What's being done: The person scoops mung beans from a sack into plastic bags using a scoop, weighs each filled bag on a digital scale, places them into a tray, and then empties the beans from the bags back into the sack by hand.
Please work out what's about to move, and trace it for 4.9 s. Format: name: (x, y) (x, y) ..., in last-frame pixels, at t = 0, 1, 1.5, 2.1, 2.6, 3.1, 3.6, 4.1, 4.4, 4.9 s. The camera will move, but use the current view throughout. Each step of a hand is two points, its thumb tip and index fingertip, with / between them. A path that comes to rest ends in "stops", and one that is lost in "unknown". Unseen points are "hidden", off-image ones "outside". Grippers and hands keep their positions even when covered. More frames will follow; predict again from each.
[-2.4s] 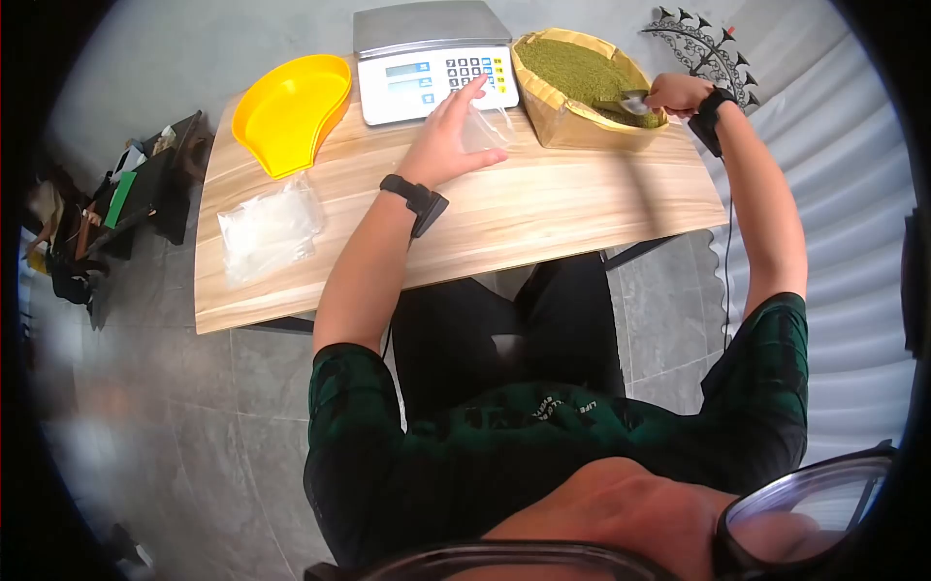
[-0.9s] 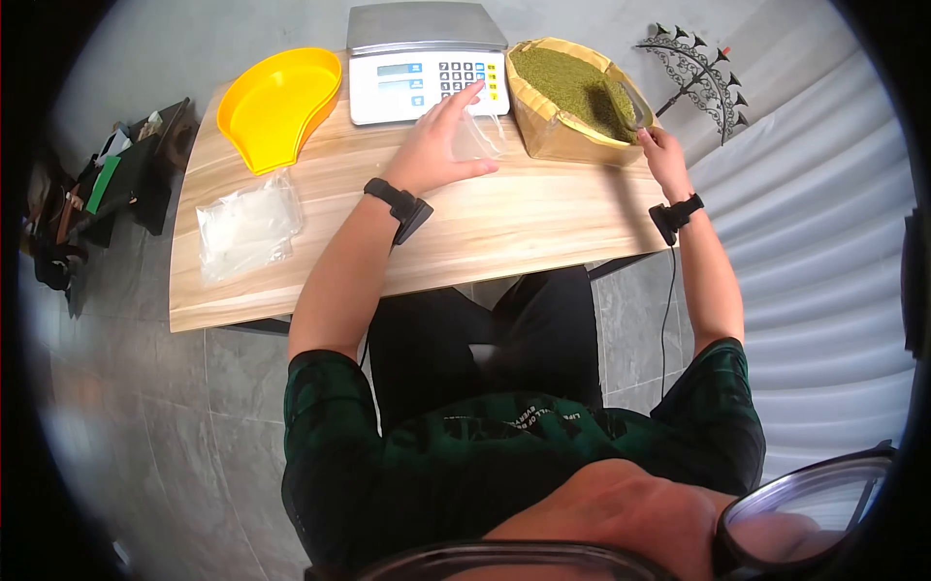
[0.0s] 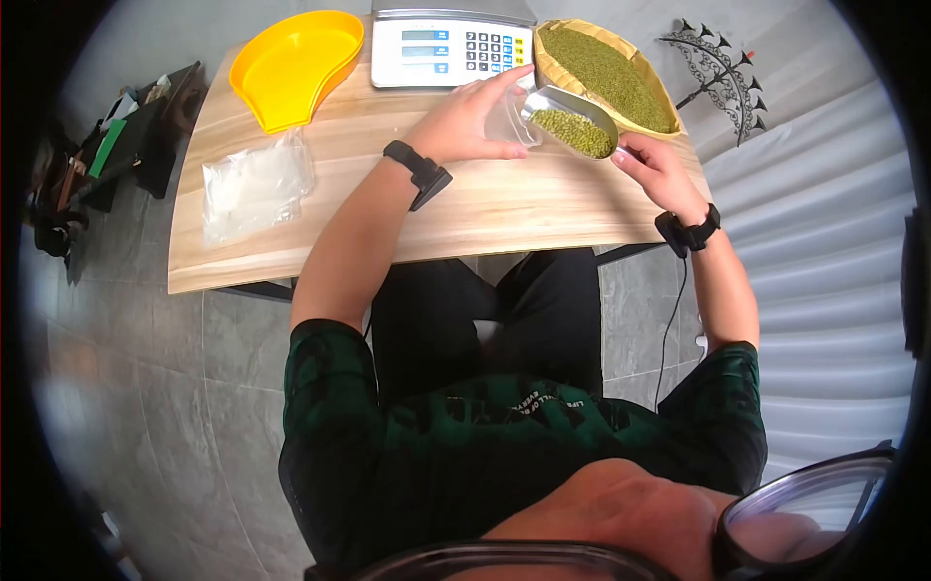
metal scoop: (576, 125) (570, 112) (649, 102) (632, 96) (664, 96) (599, 106) (552, 123) (544, 112) (605, 88) (635, 96)
left hand: (519, 150)/(529, 66) (521, 150)/(531, 80) (515, 147)/(513, 101) (509, 141)/(509, 93) (510, 134)/(506, 85) (514, 137)/(508, 86) (514, 143)/(507, 90) (513, 140)/(503, 86) stops
right hand: (614, 155)/(614, 155) (612, 126)/(614, 116) (666, 116)/(669, 120) (645, 105)/(650, 112) (671, 119)/(672, 126) (630, 141)/(626, 148) (589, 140)/(600, 142) (583, 127)/(594, 124) (642, 113)/(643, 119) (648, 107)/(655, 112)

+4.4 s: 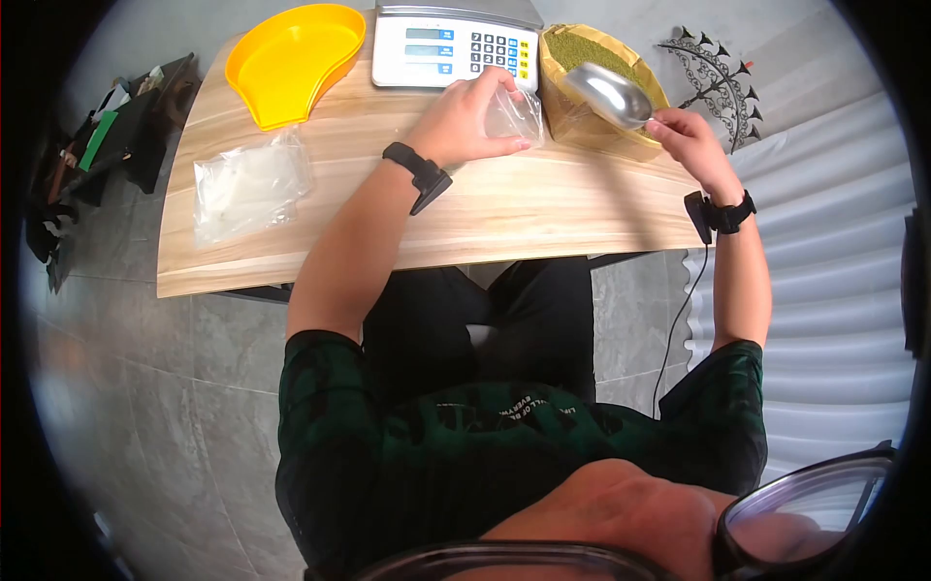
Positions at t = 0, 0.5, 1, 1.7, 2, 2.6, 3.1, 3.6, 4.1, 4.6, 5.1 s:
metal scoop: (612, 97) (637, 104) (642, 110) (654, 109) (591, 123) (558, 121) (570, 121) (651, 116) (642, 108) (651, 106) (598, 112)
right hand: (648, 124)/(648, 130) (650, 116)/(656, 122) (652, 122)/(657, 128) (665, 139)/(665, 142) (623, 162)/(616, 158) (605, 134)/(610, 132) (615, 139)/(615, 137) (669, 128)/(674, 132) (651, 119)/(655, 125) (661, 131)/(660, 135) (626, 152)/(618, 150)

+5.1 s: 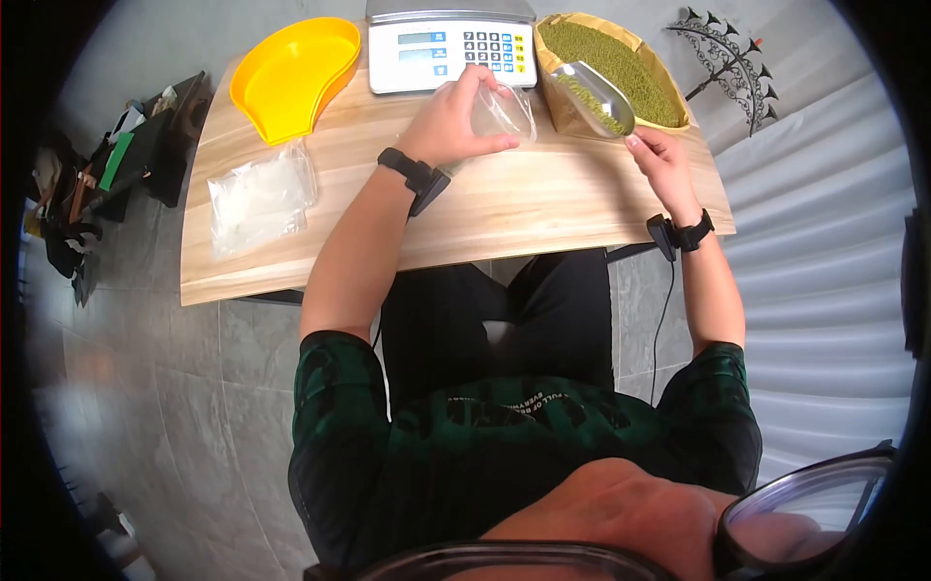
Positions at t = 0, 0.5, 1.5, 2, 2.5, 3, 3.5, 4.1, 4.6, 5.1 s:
metal scoop: (595, 100) (548, 117) (646, 95) (617, 88) (653, 93) (641, 85) (547, 122) (543, 90) (631, 74) (638, 89)
clear plastic bag: (502, 115) (492, 115) (499, 119) (497, 118) (501, 119) (498, 119) (484, 121) (477, 122) (513, 118) (524, 133)
left hand: (509, 140)/(492, 89) (510, 142)/(492, 91) (510, 141)/(488, 93) (506, 137)/(485, 91) (508, 141)/(489, 91) (506, 141)/(488, 91) (502, 147)/(490, 92) (503, 144)/(483, 93) (522, 127)/(517, 109) (526, 166)/(522, 162)
right hand: (627, 139)/(620, 138) (591, 135)/(596, 131) (674, 104)/(679, 105) (627, 99)/(634, 105) (666, 117)/(665, 126) (655, 118)/(653, 123) (600, 139)/(589, 132) (586, 82)/(588, 77) (654, 98)/(656, 105) (632, 106)/(621, 86)

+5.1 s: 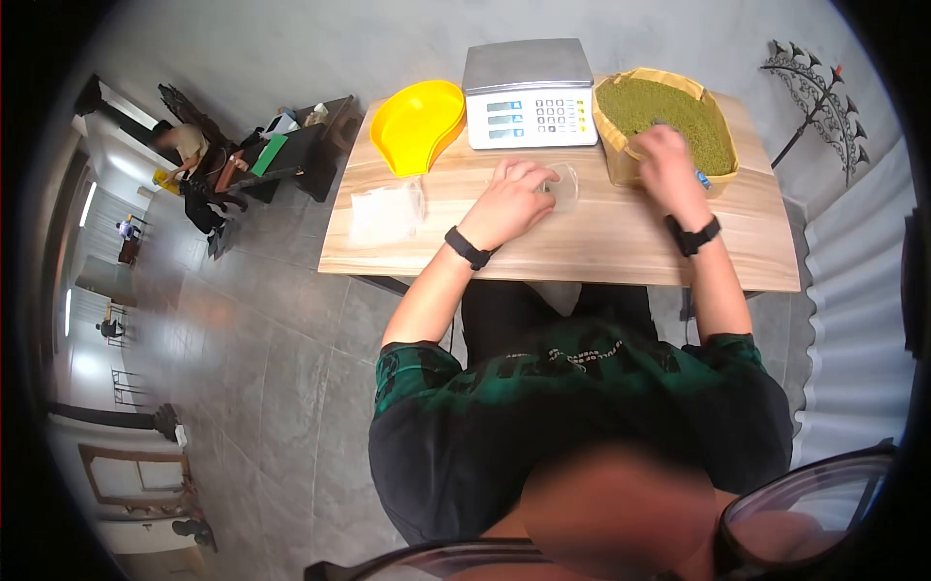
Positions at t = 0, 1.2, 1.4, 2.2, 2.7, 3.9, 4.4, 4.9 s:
clear plastic bag: (556, 186) (513, 45) (516, 49) stops
left hand: (547, 211)/(546, 208) (479, 44)/(485, 28) (472, 79)/(469, 62) (484, 242)/(478, 232) (561, 173)/(563, 179) (557, 154)/(565, 171) stops
right hand: (648, 158)/(636, 142) (535, 22)/(539, 25) (536, 24)/(535, 23) (566, 71)/(556, 57) (556, 157)/(548, 156) (561, 150)/(549, 160) stops

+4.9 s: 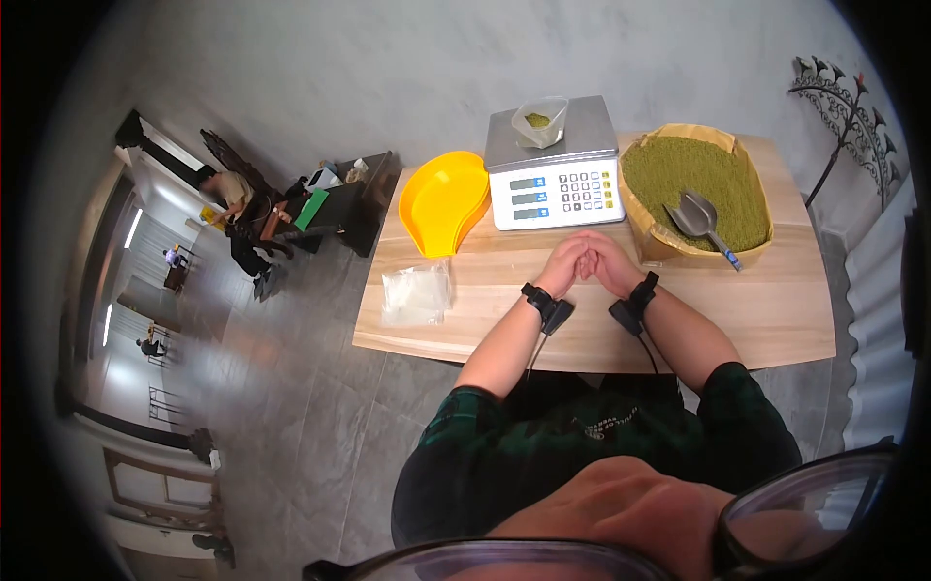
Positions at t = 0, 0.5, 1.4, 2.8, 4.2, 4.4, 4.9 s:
clear plastic bag: (540, 123) (540, 123) (548, 121) (447, 155) stops
clear plastic bag: hidden hidden hidden hidden (505, 284) (559, 282) (614, 293)
left hand: (583, 241)/(589, 261) (585, 252)/(585, 269) (563, 145)/(555, 127) (428, 136)/(429, 140) (512, 283)/(505, 286) (568, 297)/(558, 285) (613, 332)/(619, 284)
right hand: (584, 235)/(572, 244) (587, 241)/(568, 239) (589, 230)/(574, 234) (584, 231)/(575, 238) (560, 268)/(552, 266) (569, 278)/(568, 280) (636, 288)/(634, 281)

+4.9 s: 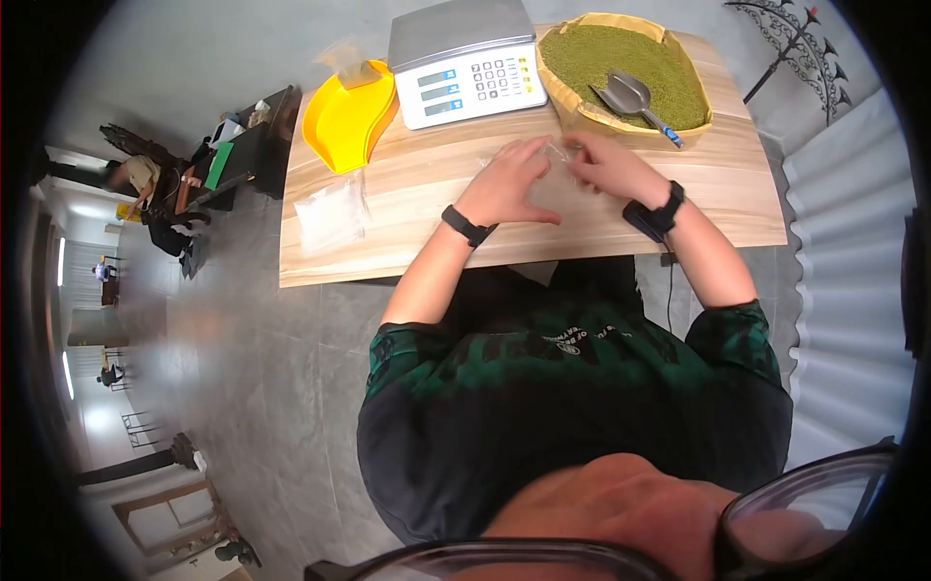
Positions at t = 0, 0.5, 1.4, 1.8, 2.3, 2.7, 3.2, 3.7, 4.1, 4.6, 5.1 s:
metal scoop: (630, 99) (617, 87) (650, 64) (608, 146) (576, 158) (627, 108) (642, 84) (637, 81) (665, 77) (658, 84) (576, 126)
clear plastic bag: (547, 174) (545, 167) (554, 134) (554, 153) (545, 163) (541, 145) (532, 135) (529, 133) (531, 136) (520, 136) (516, 141)
left hand: (551, 216)/(551, 165) (559, 199)/(544, 155) (561, 159)/(544, 118) (567, 178)/(552, 125) (563, 187)/(556, 134) (552, 174)/(534, 119) (544, 161)/(512, 105) (540, 156)/(505, 102) (545, 160)/(509, 100) (536, 158)/(498, 93) (534, 166)/(498, 88)
right hand: (571, 166)/(567, 161) (635, 105)/(649, 109) (668, 96)/(674, 104) (649, 167)/(651, 162) (618, 154)/(629, 150) (675, 115)/(679, 110) (658, 92)/(671, 98) (654, 91)/(664, 95) (683, 112)/(689, 112) (679, 118)/(676, 124) (626, 140)/(631, 142)

